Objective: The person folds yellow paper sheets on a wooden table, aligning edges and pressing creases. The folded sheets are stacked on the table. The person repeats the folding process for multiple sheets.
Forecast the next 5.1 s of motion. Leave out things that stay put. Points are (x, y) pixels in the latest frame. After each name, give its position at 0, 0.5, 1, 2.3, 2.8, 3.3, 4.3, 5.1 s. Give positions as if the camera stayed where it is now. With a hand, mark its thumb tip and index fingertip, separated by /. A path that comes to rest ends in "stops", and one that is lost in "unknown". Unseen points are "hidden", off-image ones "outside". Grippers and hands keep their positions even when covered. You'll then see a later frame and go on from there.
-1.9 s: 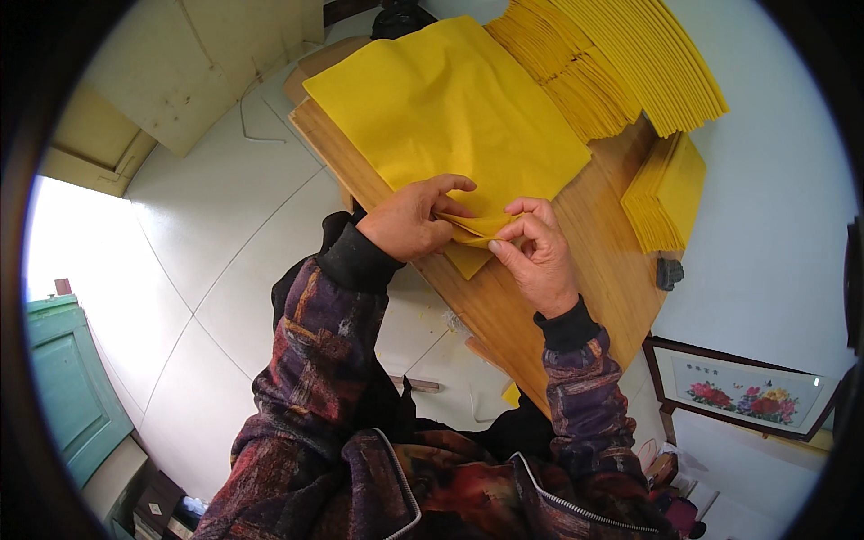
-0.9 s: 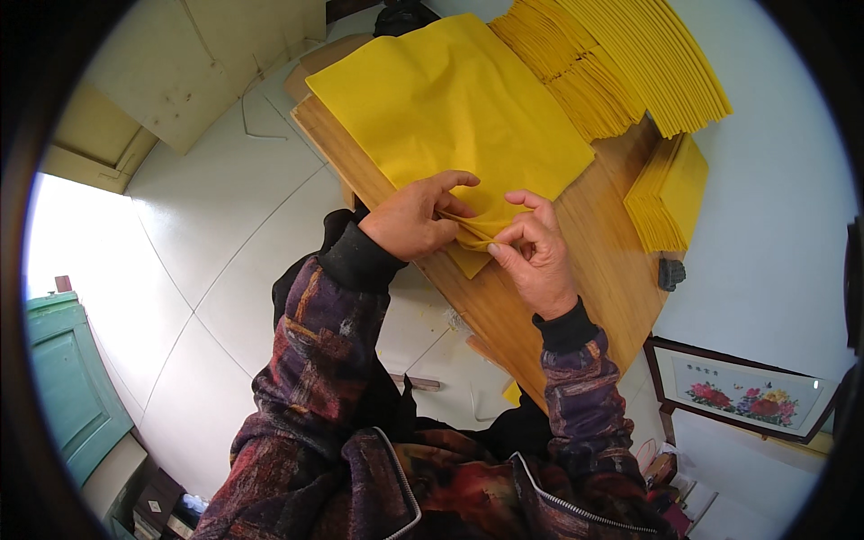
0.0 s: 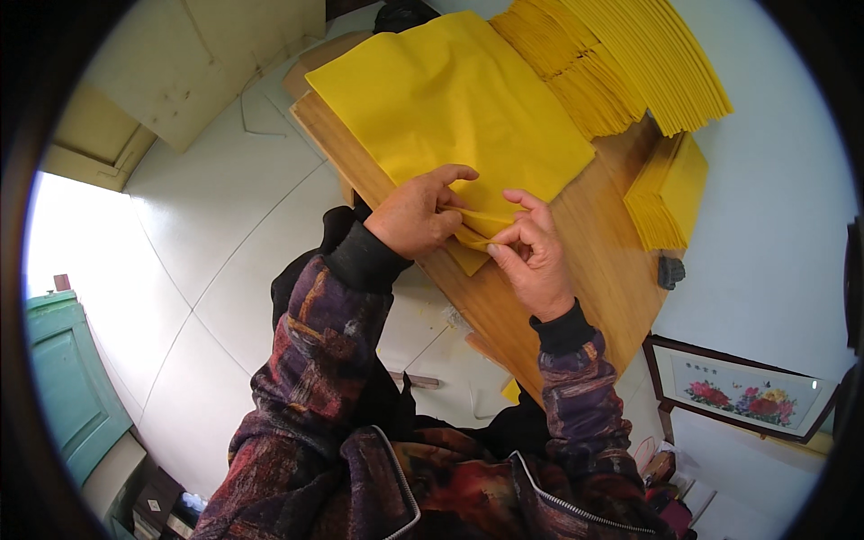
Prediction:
right hand: (493, 250)/(502, 249) (495, 249)/(501, 238) (491, 251)/(495, 239) (485, 264)/(489, 237) (490, 263)/(498, 235) (531, 256)/(533, 250) (633, 269)/(635, 270) (495, 246)/(500, 245)

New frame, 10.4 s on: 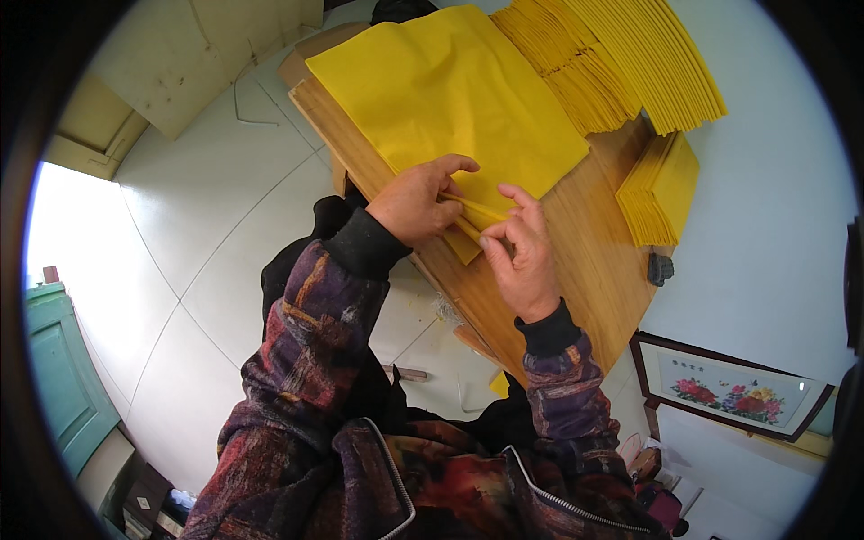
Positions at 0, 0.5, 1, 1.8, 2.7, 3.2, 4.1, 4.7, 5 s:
bunch of yellow paper sheets: (448, 111) (448, 111) (448, 111) (447, 110) (448, 110) (448, 112) (468, 113) (476, 117) (460, 114)
left hand: (452, 208)/(471, 169) (445, 211)/(472, 170) (452, 205)/(470, 171) (455, 209)/(473, 171) (444, 207)/(475, 172) (448, 207)/(471, 174) (439, 199)/(457, 172) (432, 197)/(450, 169) (444, 195)/(461, 169)
right hand: (488, 239)/(493, 240) (489, 237)/(495, 236) (482, 244)/(487, 234) (486, 233)/(493, 234) (492, 229)/(499, 232) (518, 226)/(523, 222) (539, 272)/(542, 266) (648, 272)/(650, 271) (647, 270)/(654, 271)

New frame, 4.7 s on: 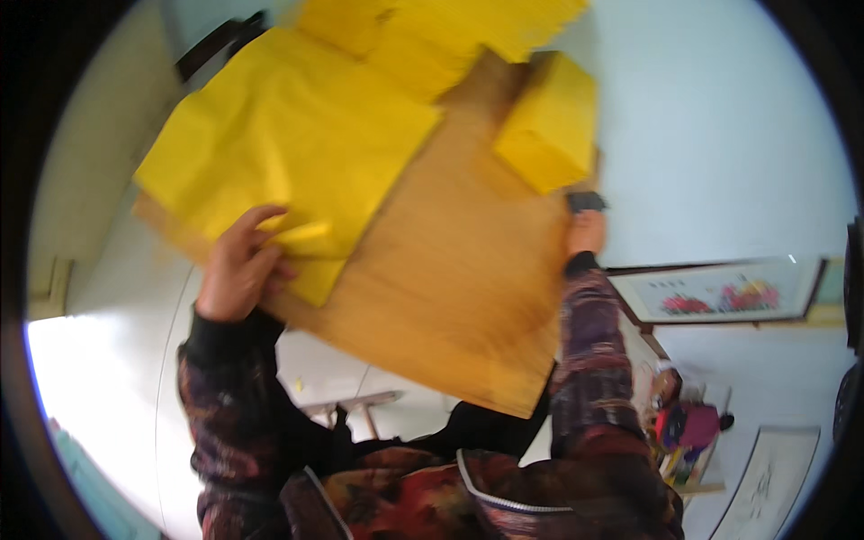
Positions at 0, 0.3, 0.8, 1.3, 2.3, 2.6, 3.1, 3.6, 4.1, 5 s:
bunch of yellow paper sheets: (288, 148) (267, 155) (255, 159) (255, 161) (258, 156) (258, 157) (258, 157) (257, 155) (257, 149) (271, 134)
left hand: (275, 251)/(285, 212) (282, 245)/(293, 208) (290, 244)/(302, 205) (291, 244)/(304, 207) (295, 250)/(301, 219) (293, 244)/(302, 220) (291, 240)/(300, 219) (295, 242)/(300, 222) (302, 259)/(299, 226) (309, 282)/(295, 275)
right hand: (580, 212)/(583, 210) (575, 212)/(583, 211) (346, 282)/(335, 274) (345, 269)/(344, 267) (346, 238)/(354, 239) (354, 287)/(345, 275) (349, 271)/(351, 268) (342, 256)/(356, 258) (339, 239)/(351, 240) (326, 221)/(327, 208)

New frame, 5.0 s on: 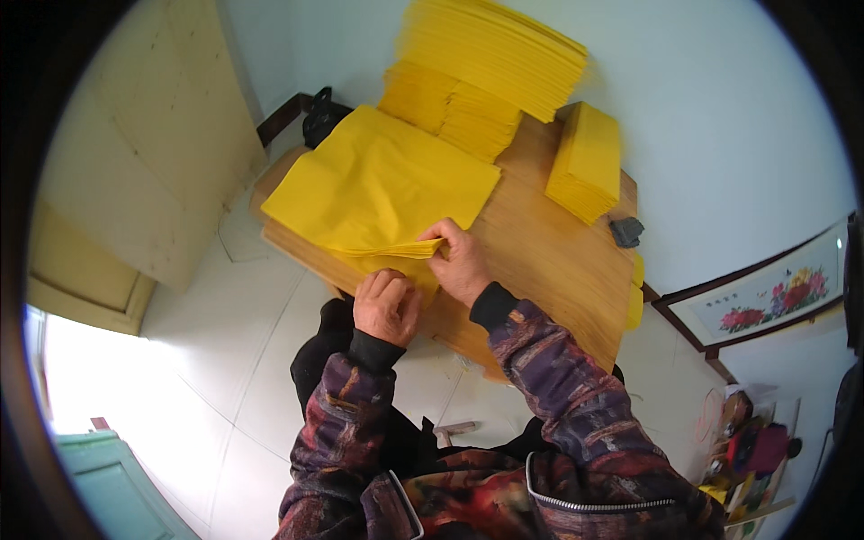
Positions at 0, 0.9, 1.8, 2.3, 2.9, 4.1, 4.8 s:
bunch of yellow paper sheets: (383, 186) (532, 302) (531, 301) (548, 309) (546, 308) (528, 307) (546, 311)
left hand: (416, 294)/(407, 287) (413, 291)/(414, 266) (458, 253)/(441, 232) (478, 291)/(480, 259) (500, 375)/(506, 346) (469, 241)/(455, 225) (497, 347)/(514, 321)
right hand: (427, 250)/(428, 240) (568, 380)/(578, 373) (589, 321)/(601, 307) (593, 339)/(606, 320) (551, 394)/(562, 371) (581, 317)/(590, 300) (559, 394)/(568, 372)

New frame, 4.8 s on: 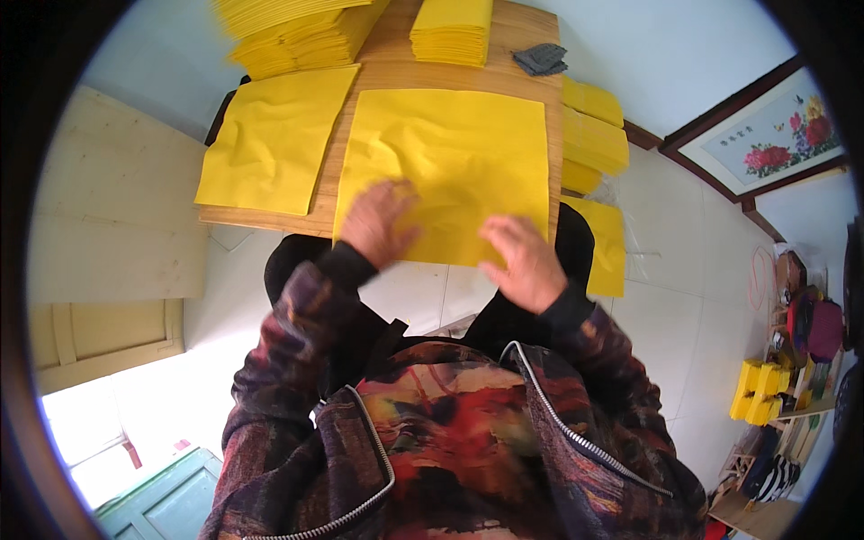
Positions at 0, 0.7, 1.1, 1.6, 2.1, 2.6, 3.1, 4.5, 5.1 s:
bunch of yellow paper sheets: (447, 170) (448, 167) (444, 167) (447, 170) (446, 177) (449, 185) (453, 194) (441, 202) (439, 223)
left hand: (407, 224)/(410, 192) (412, 244)/(413, 231) (426, 251)/(414, 227) (430, 248)/(423, 223) (432, 251)/(419, 225) (426, 247)/(424, 224) (424, 247)/(424, 221) (422, 251)/(422, 230) (417, 263)/(418, 235)
right hand: (490, 258)/(490, 229) (485, 243)/(483, 237) (463, 251)/(468, 227) (452, 253)/(466, 239) (456, 256)/(461, 234) (465, 258)/(466, 235) (467, 249)/(468, 233) (479, 246)/(483, 226) (480, 247)/(485, 223)

